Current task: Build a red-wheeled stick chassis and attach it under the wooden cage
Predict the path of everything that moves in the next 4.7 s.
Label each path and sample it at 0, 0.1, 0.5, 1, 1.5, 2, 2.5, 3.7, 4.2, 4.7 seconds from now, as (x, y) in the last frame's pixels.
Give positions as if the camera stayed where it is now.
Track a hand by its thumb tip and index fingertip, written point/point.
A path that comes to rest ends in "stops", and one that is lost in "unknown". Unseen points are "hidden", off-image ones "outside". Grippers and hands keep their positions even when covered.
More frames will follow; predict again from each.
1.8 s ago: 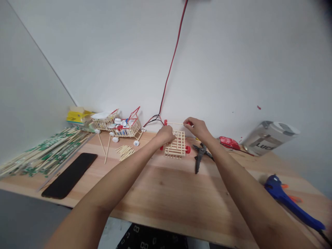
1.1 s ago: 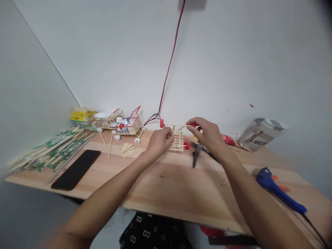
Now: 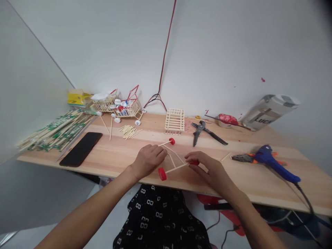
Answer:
stick axle with two red wheels: (178, 167) (183, 172) (194, 168) (189, 149) (189, 146) (187, 149) stops
red-wheeled axle with two stick struts: (165, 149) (166, 150) (162, 149) (163, 157) (164, 161) (161, 163) (158, 159) (166, 160) stops
blue hot glue gun: (268, 158) (268, 158) (268, 158) (268, 158) (268, 158) (268, 158) (268, 158) hidden (207, 139) (200, 140)
left hand: (163, 153)/(163, 156) (164, 156)/(164, 159) (161, 154)/(161, 157) (163, 159)/(158, 161) (171, 150)/(168, 153) (181, 151)/(173, 156) (178, 148)/(173, 153) (172, 138)/(172, 140) (172, 138)/(176, 141) (172, 137)/(178, 143)
right hand: (192, 164)/(187, 163) (195, 165)/(190, 166) (205, 159)/(200, 159) (198, 156)/(199, 157) (196, 154)/(198, 152) (215, 160)/(214, 155) (284, 171)/(286, 167) unknown

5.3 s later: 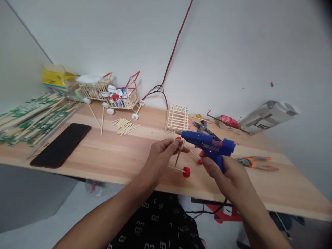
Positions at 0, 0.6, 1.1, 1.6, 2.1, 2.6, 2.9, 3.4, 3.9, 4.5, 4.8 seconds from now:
right hand: (204, 157)/(201, 158) (204, 157)/(203, 160) (206, 159)/(206, 164) (206, 159)/(206, 164) (204, 158)/(205, 165) (205, 158)/(209, 167) (205, 158)/(210, 167) (207, 158)/(210, 167) (207, 156)/(210, 165) (207, 158)/(212, 167) (207, 156)/(211, 164)

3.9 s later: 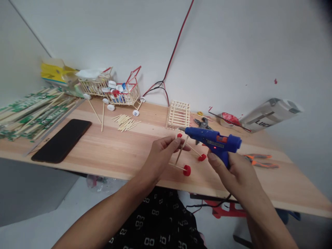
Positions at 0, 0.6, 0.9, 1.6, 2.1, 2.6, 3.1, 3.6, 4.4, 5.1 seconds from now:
blue hot glue gun: (215, 140) (215, 142) (215, 140) (218, 141) (219, 144) (217, 142) (220, 140) (231, 146) (225, 146) (225, 144)
right hand: (209, 153)/(212, 161) (209, 154)/(213, 163) (208, 152)/(212, 160) (211, 153)/(217, 164) (212, 155)/(219, 167) (210, 154)/(217, 166) (212, 152)/(216, 161) (221, 158)/(220, 164) (217, 158)/(221, 167) (217, 157)/(227, 170)

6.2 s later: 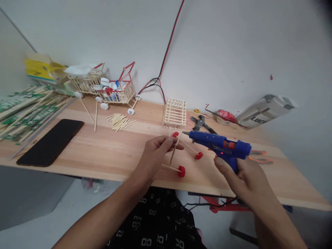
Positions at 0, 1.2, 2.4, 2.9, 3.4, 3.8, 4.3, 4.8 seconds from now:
right hand: (214, 159)/(222, 169) (215, 159)/(222, 167) (217, 158)/(225, 170) (218, 158)/(226, 169) (218, 158)/(228, 170) (218, 157)/(223, 166) (216, 156)/(224, 167) (217, 157)/(229, 171)

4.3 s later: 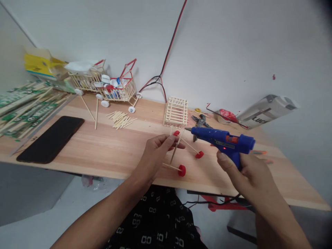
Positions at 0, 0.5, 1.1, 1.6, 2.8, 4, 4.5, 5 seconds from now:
right hand: (218, 155)/(226, 166) (219, 156)/(230, 170) (218, 155)/(226, 166) (218, 157)/(227, 167) (217, 155)/(227, 166) (221, 150)/(238, 166) stops

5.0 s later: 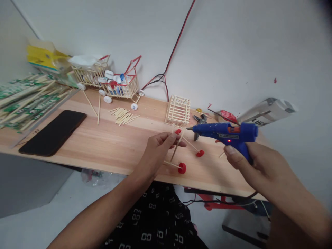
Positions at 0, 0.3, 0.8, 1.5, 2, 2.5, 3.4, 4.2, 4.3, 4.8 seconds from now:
stick axle with two red wheels: (189, 142) (189, 142) (189, 142) (189, 142) (189, 142) (189, 142) (192, 120) (184, 126) stops
blue hot glue gun: (228, 133) (228, 135) (235, 132) (254, 136) (257, 153) (267, 157) stops
right hand: (224, 148)/(239, 164) (224, 149)/(240, 166) (230, 150)/(227, 154) (246, 147)/(252, 135) (258, 161)/(260, 153) (212, 156)/(213, 145) (209, 133)/(205, 123) (205, 133)/(200, 125) stops

